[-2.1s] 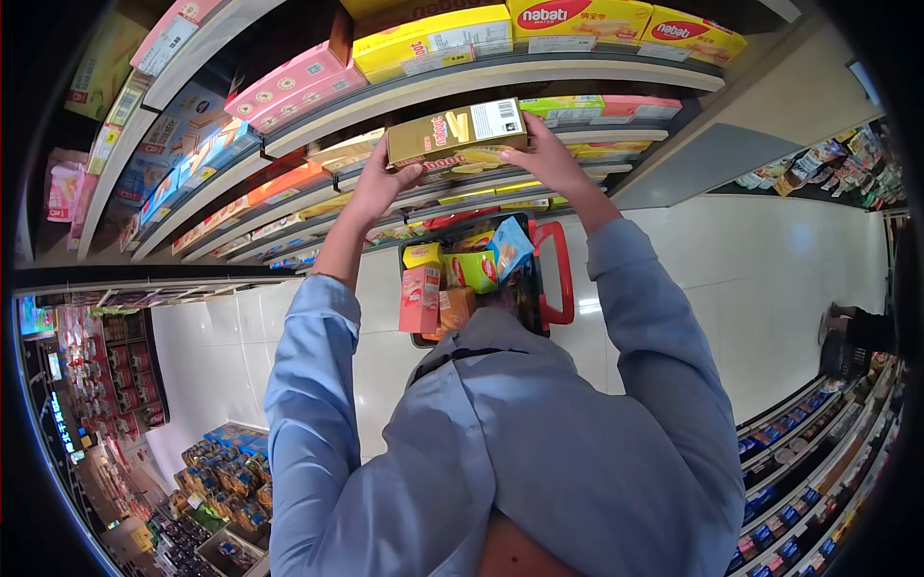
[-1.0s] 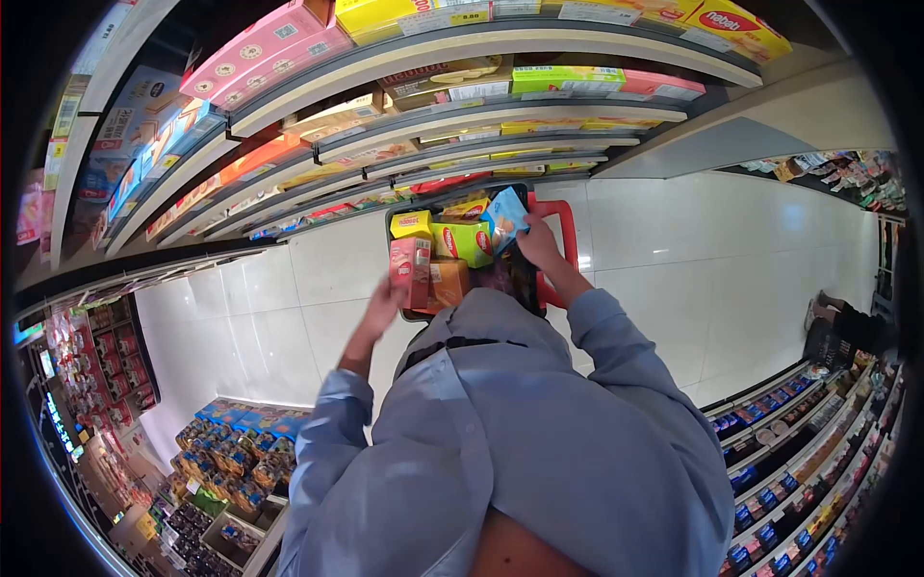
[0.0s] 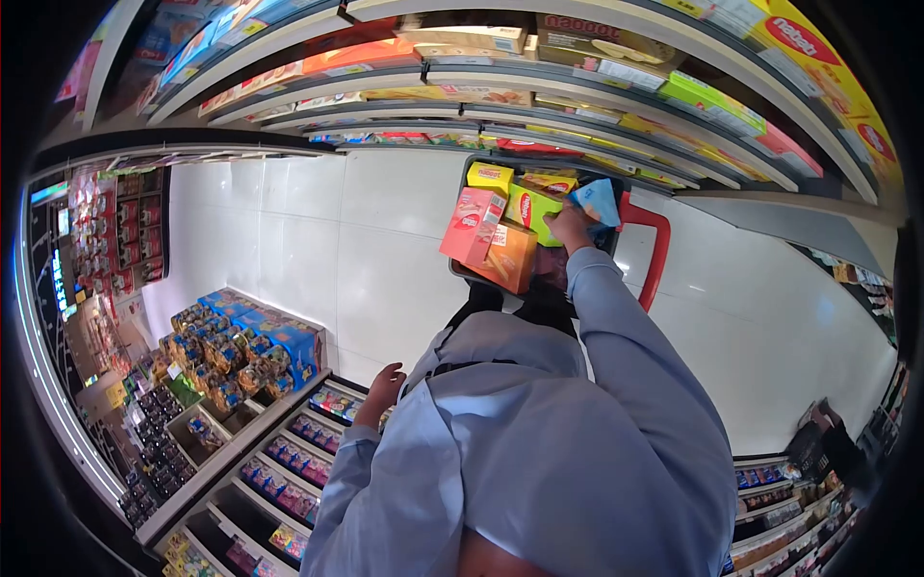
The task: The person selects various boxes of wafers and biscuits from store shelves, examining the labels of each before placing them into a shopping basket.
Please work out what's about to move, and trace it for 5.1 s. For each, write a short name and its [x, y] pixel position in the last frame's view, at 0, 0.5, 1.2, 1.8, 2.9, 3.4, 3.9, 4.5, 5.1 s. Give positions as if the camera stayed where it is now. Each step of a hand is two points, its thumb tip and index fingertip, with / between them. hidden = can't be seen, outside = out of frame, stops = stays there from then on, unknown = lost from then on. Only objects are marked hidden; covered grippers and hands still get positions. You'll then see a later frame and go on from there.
green Nabati lemon wafer box: [536, 213] [547, 214] [564, 258] [574, 235] [571, 226] [605, 259] [544, 275] [540, 256] [579, 235]
left hand: [404, 375]/[400, 364] [400, 368]/[396, 357] [466, 289]/[510, 242] [384, 272]/[430, 197] [509, 335]/[443, 340] [493, 407]/[447, 340] [476, 368]/[520, 317] [491, 349]/[534, 308] [447, 266]/[498, 247]
right hand: [544, 215]/[562, 200] [557, 220]/[576, 204] [639, 353]/[656, 296] [665, 319]/[669, 260] [615, 336]/[597, 241] [717, 326]/[636, 256] [669, 289]/[578, 272] [656, 264]/[586, 249] [690, 301]/[678, 245]

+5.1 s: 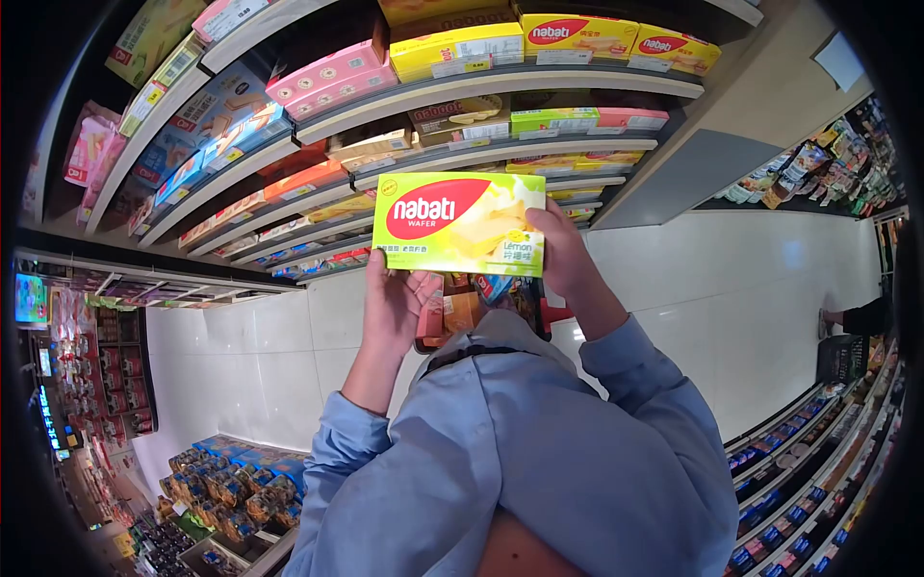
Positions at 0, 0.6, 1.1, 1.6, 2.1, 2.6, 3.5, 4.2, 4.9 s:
green Nabati lemon wafer box: [459, 222] [484, 216] [506, 213] [493, 223] [399, 252] [324, 301] [315, 306] [310, 302] [343, 289]
left hand: [378, 249]/[410, 242] [401, 242]/[428, 236] [434, 233]/[448, 228] [419, 241]/[445, 250] [360, 280]/[345, 233] [332, 353]/[297, 286] [303, 357]/[283, 292] [303, 350]/[276, 282] [332, 340]/[313, 271]
right hand: [532, 212]/[515, 193] [555, 206]/[530, 205] [570, 217]/[552, 209] [562, 200]/[531, 218] [479, 250]/[444, 251] [370, 306]/[334, 319] [366, 316]/[333, 317] [354, 314]/[325, 311] [383, 307]/[357, 308]

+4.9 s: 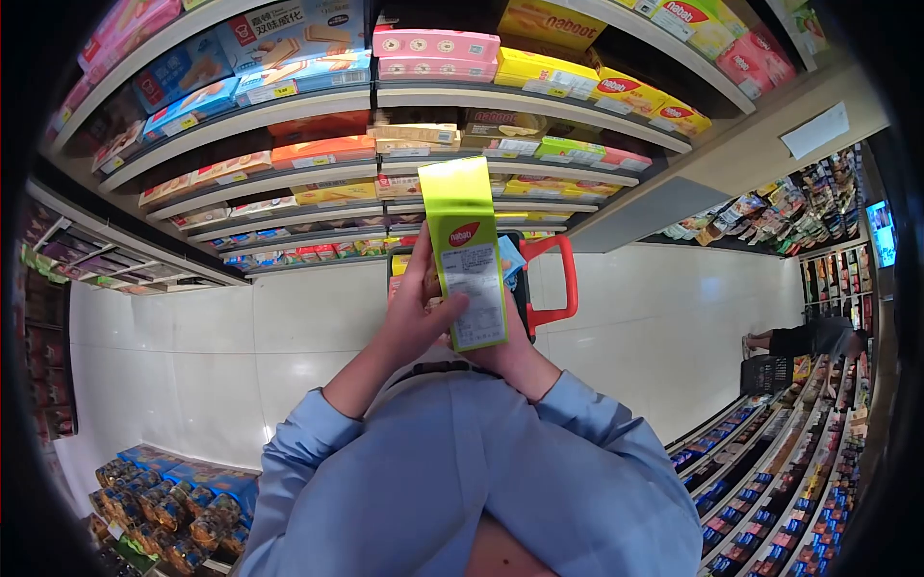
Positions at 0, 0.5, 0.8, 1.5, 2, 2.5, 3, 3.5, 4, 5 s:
green Nabati lemon wafer box: [465, 251] [584, 223] [623, 207] [620, 186] [605, 151] [601, 144] [593, 145] [584, 134] stops
left hand: [465, 300]/[436, 227] [593, 259]/[558, 203] [637, 234]/[602, 191] [599, 186]/[575, 171] [580, 153]/[573, 149] [583, 141]/[577, 137] [569, 128]/[556, 124] [569, 205]/[553, 190] [435, 366]/[418, 364] [400, 317]/[411, 316]
right hand: [489, 277]/[449, 278] [596, 242]/[568, 243] [637, 225]/[612, 220] [644, 195]/[638, 178] [628, 157]/[628, 141] [623, 148]/[619, 136] [609, 139]/[608, 127] [611, 146]/[613, 139] [566, 270]/[567, 241] [561, 266]/[555, 250]

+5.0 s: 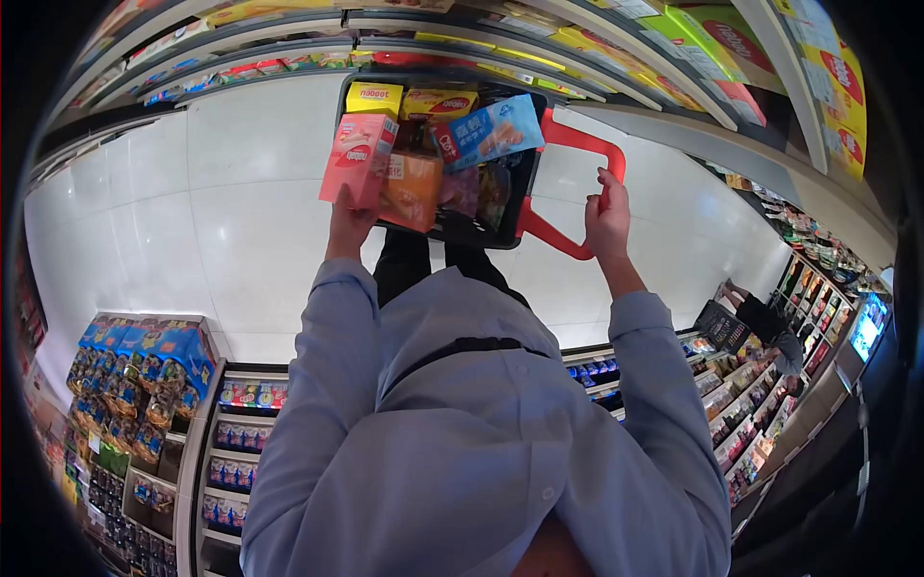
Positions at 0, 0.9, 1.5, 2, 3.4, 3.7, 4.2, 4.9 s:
pink Nabati wafer box: [358, 160] [618, 320] [729, 309] [745, 307] [756, 329] [745, 321] [692, 320] [672, 339]
left hand: [342, 185]/[359, 180] [584, 328]/[567, 258] [709, 346]/[707, 298] [713, 349]/[709, 312] [680, 379]/[746, 372] [690, 353]/[734, 343] [660, 356]/[647, 311] [622, 389]/[617, 325]
right hand: [598, 197]/[602, 171] [693, 280]/[645, 242] [730, 348]/[730, 287] [708, 353]/[743, 297] [750, 335]/[742, 302] [755, 336]/[739, 301] [727, 304]/[713, 273] [718, 345]/[709, 292]

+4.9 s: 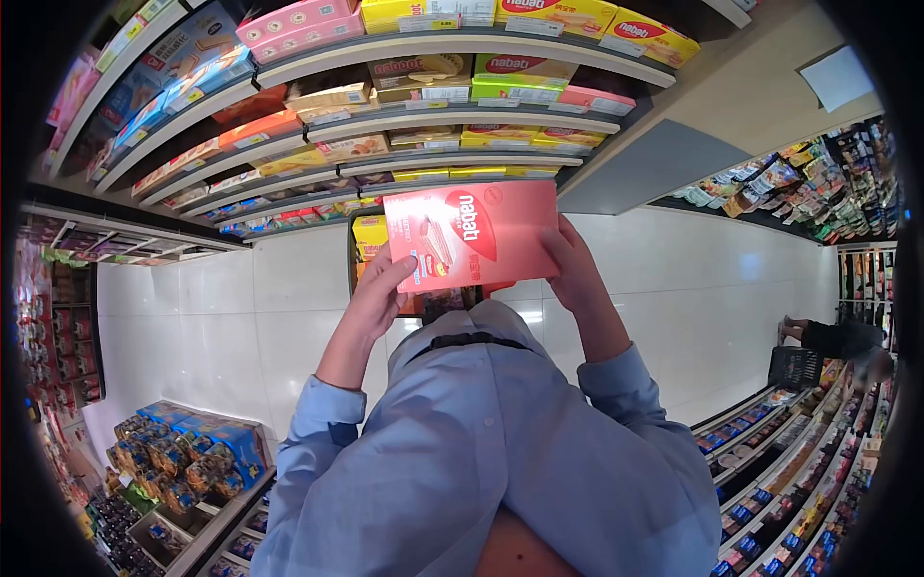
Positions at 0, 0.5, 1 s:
pink Nabati wafer box: [472, 234] [436, 250] [441, 251]
left hand: [410, 257]/[420, 237] [381, 282]/[373, 269] [405, 319]/[421, 292]
right hand: [543, 230]/[532, 209] [529, 263]/[526, 203] [502, 212]/[487, 199]

